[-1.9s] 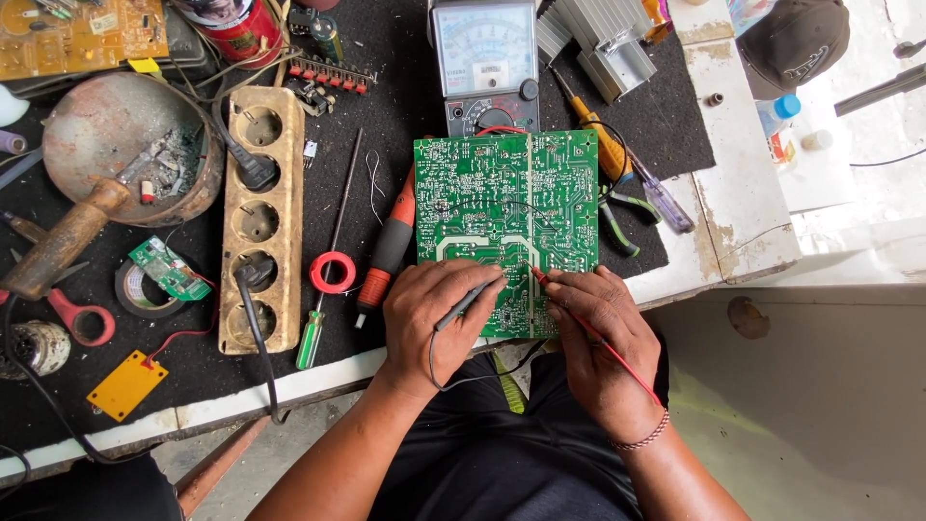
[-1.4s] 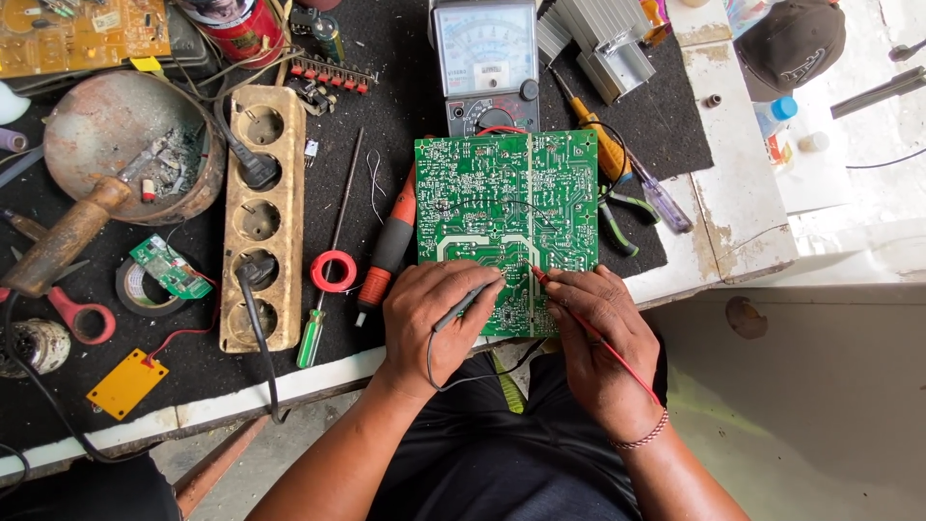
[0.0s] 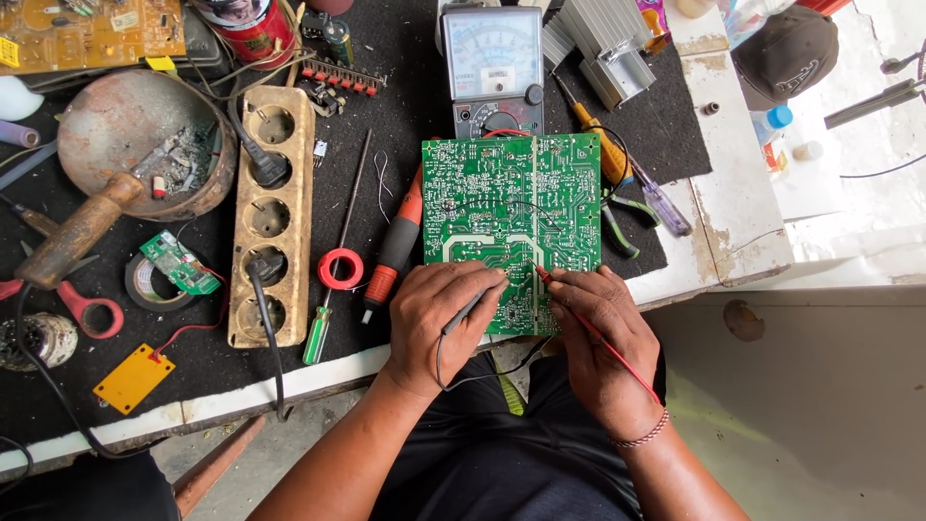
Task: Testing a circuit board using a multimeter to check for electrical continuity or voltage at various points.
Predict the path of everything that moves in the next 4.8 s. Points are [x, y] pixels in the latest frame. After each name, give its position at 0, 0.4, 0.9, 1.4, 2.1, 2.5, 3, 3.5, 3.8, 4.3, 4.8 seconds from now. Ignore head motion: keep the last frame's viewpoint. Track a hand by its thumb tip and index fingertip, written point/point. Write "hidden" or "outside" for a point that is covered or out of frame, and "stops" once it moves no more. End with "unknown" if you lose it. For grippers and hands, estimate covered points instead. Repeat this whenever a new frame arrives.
large green circuit board: [511, 233] [511, 233] [508, 243] [512, 242] [522, 247] [513, 213] [513, 201] stops
black multimeter probe: [464, 311] [464, 311] [448, 319] [438, 321] [416, 319] [396, 312] [443, 262] [486, 273] [485, 290] [468, 292] [443, 268]
red multimeter probe: [574, 311] [573, 313] [653, 293] [615, 322] [621, 318] [613, 264] stops
left hand: [502, 281]/[503, 272] [502, 281]/[504, 271] [482, 284]/[493, 266] [474, 285]/[478, 263] [441, 282]/[448, 248] [420, 266]/[425, 235] [484, 215]/[459, 177] [493, 218]/[507, 207] [494, 239]/[504, 229] [490, 240]/[503, 227] [453, 222]/[424, 163]
right hand: [553, 300]/[549, 286] [550, 302]/[548, 287] [622, 286]/[634, 253] [558, 298]/[587, 253] [564, 306]/[591, 257] [561, 250]/[583, 201] [573, 251]/[588, 221] stops

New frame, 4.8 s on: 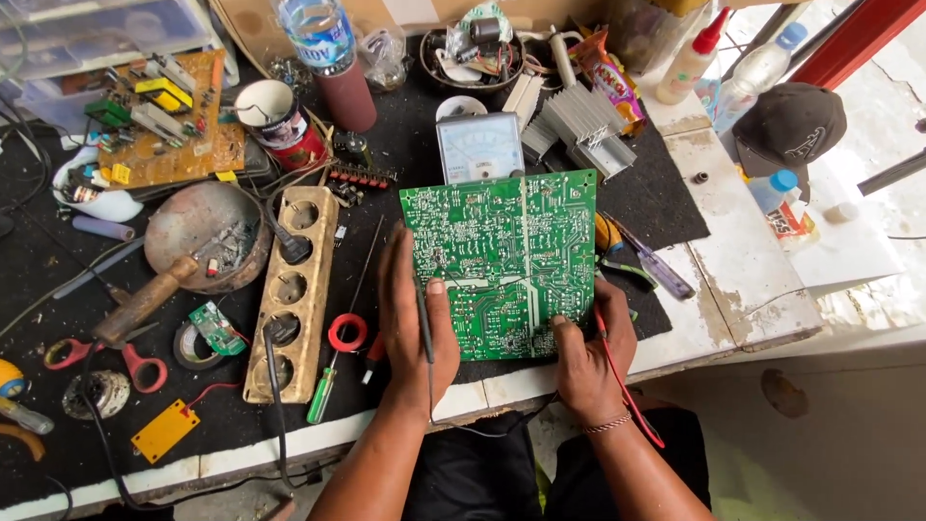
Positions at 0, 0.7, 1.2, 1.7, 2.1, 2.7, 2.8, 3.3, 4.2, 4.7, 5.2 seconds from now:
black multimeter probe: [425, 324] [415, 324] [412, 338] [379, 298] [381, 302] [377, 302] [378, 303] [377, 304] [384, 303] stops
left hand: [434, 282]/[408, 233] [425, 281]/[401, 234] [429, 293]/[404, 247] [404, 248]/[427, 236] [421, 271]/[433, 263] [424, 273]/[431, 243] [425, 273]/[431, 244] [421, 268]/[425, 236] [421, 274]/[427, 242] [430, 271]/[428, 241] [434, 276]/[425, 236]

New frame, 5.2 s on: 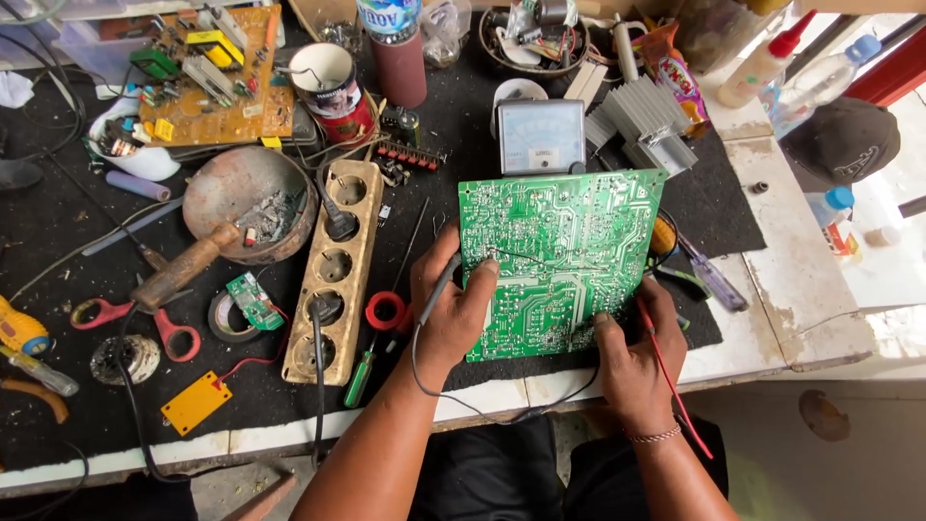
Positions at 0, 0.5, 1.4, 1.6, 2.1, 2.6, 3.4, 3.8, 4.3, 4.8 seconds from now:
left hand: [486, 266]/[480, 223] [506, 256]/[488, 212] [499, 253]/[492, 221] [494, 248]/[492, 246] [485, 259]/[487, 230] [481, 250]/[487, 238] [487, 255]/[486, 228] [508, 264]/[487, 225] [529, 281]/[460, 228] [534, 276]/[469, 227]

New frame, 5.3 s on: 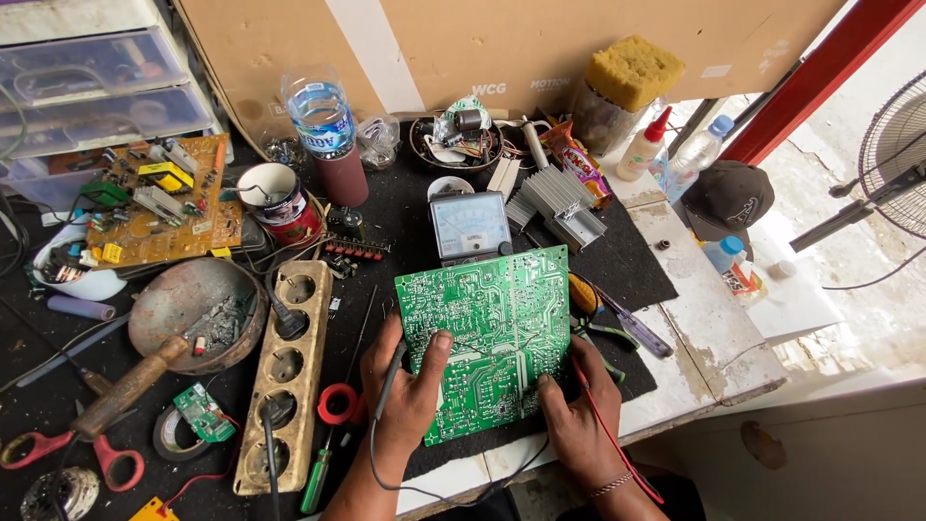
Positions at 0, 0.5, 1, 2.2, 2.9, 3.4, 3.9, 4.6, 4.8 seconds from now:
large green circuit board: [486, 346] [485, 347] [486, 345] [488, 345] [487, 343] [486, 344] [488, 340] [501, 323] [494, 318]
black multimeter probe: [389, 379] [388, 379] [389, 379] [390, 380] [387, 377] [389, 378] [393, 375] [410, 370] [389, 378]
red multimeter probe: [580, 376] [579, 377] [581, 375] [579, 376] [580, 376] [580, 378] [582, 378] [599, 358] [597, 342]
left hand: [445, 341]/[416, 316] [428, 349]/[401, 317] [430, 348]/[403, 312] [438, 333]/[421, 340] [448, 337]/[427, 310] [448, 336]/[421, 338] [448, 335]/[422, 319] [434, 341]/[419, 307] [400, 343]/[386, 294]
right hand: [547, 379]/[558, 338] [547, 380]/[557, 339] [547, 380]/[557, 337] [544, 379]/[560, 339] [544, 381]/[562, 340] [544, 381]/[562, 340] [547, 379]/[564, 338] [567, 361]/[580, 336] [569, 345]/[581, 346]

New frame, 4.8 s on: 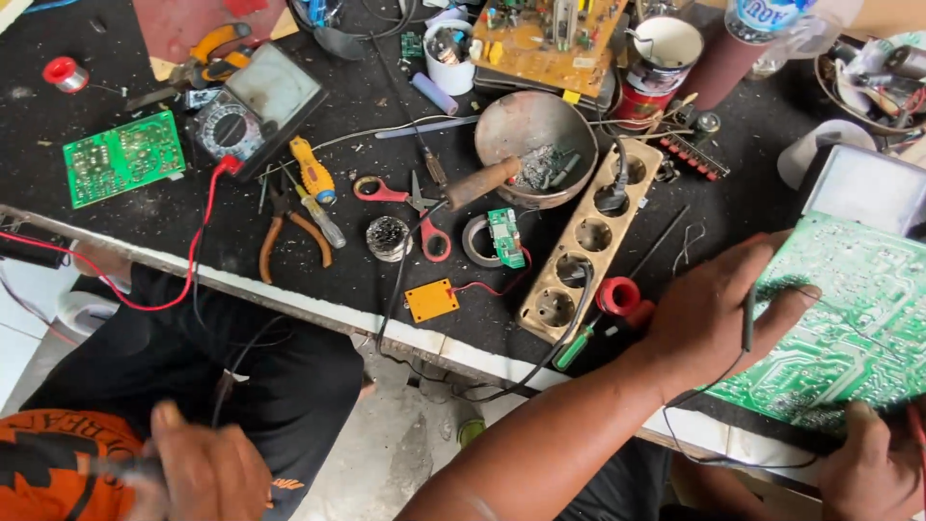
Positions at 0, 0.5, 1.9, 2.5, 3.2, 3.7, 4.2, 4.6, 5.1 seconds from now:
large green circuit board: [839, 326] [873, 365] [828, 341] [822, 346] [829, 346] stops
black multimeter probe: [748, 318] [749, 351] [710, 324] [694, 325] [702, 324] [713, 327] [715, 333] [707, 329] [708, 330]
red multimeter probe: [916, 426] outside [925, 460] stops
left hand: [809, 296]/[805, 235] [823, 338]/[794, 270] [779, 317]/[761, 273] [737, 317]/[741, 270] [758, 309]/[760, 264] [784, 327]/[766, 268] [781, 335]/[763, 272] [737, 325]/[747, 269] [749, 330]/[763, 265]
right hand: [869, 404]/[877, 413] [865, 445]/[905, 433] [867, 427]/[923, 399] stops

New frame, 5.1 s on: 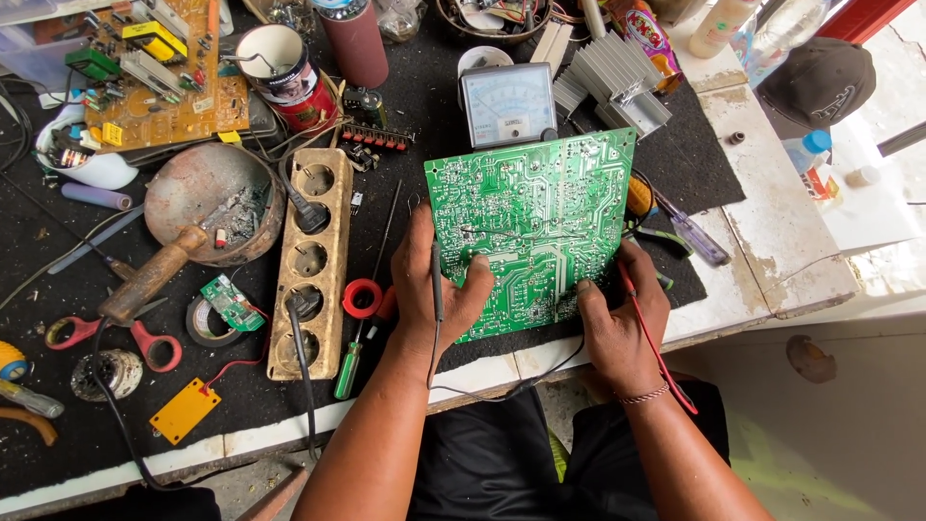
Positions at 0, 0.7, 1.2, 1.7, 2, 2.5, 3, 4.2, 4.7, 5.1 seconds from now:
black multimeter probe: [437, 282] [438, 280] [436, 281] [438, 277] [437, 274] [451, 272] stops
left hand: [466, 261]/[443, 204] [473, 252]/[445, 208] [480, 255]/[447, 210] [487, 249]/[442, 207] [492, 247]/[441, 208] [507, 230]/[423, 166] [511, 230]/[424, 159] [515, 228]/[424, 158] [500, 225]/[425, 158] [494, 228]/[423, 162]

